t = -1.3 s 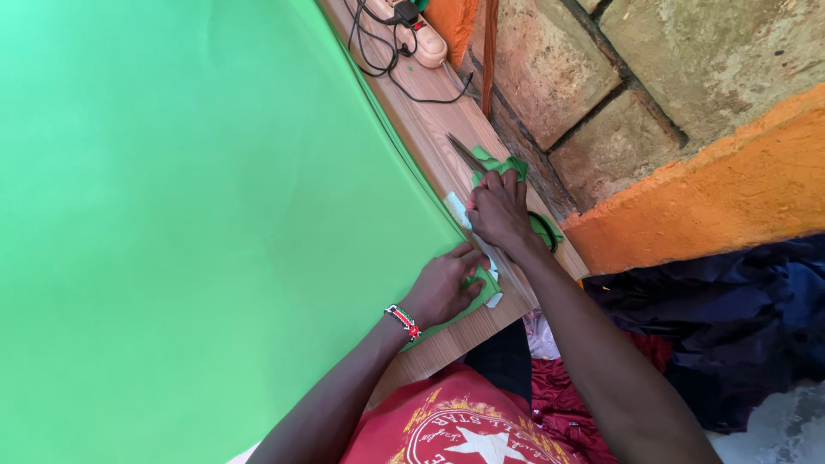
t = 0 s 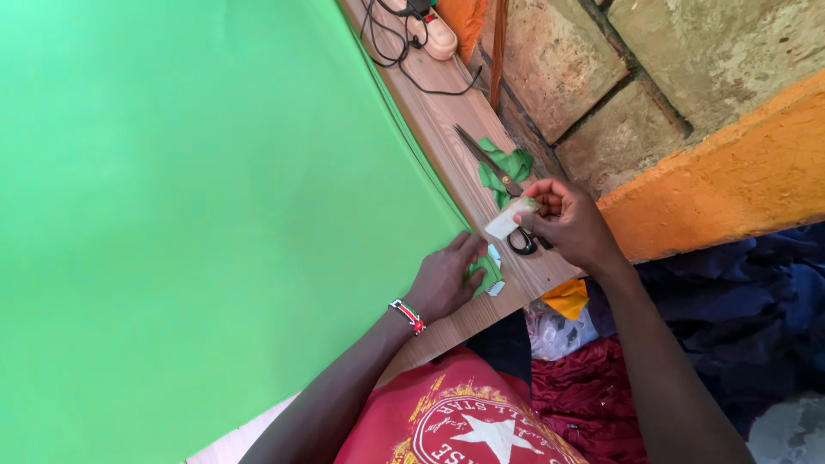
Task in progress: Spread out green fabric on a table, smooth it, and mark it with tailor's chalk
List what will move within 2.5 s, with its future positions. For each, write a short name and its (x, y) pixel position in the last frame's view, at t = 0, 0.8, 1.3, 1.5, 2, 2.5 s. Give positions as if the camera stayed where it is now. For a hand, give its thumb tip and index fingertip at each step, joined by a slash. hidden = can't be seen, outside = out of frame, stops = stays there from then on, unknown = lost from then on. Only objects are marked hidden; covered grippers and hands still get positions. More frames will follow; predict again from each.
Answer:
white tailor's chalk piece: (508, 220) (492, 264) (486, 264) (483, 264) (481, 263) (483, 269)
right hand: (518, 218)/(525, 198) (493, 267)/(505, 256) (478, 281)/(479, 277) (476, 279)/(479, 276) (480, 280)/(482, 277) (474, 279)/(489, 261)

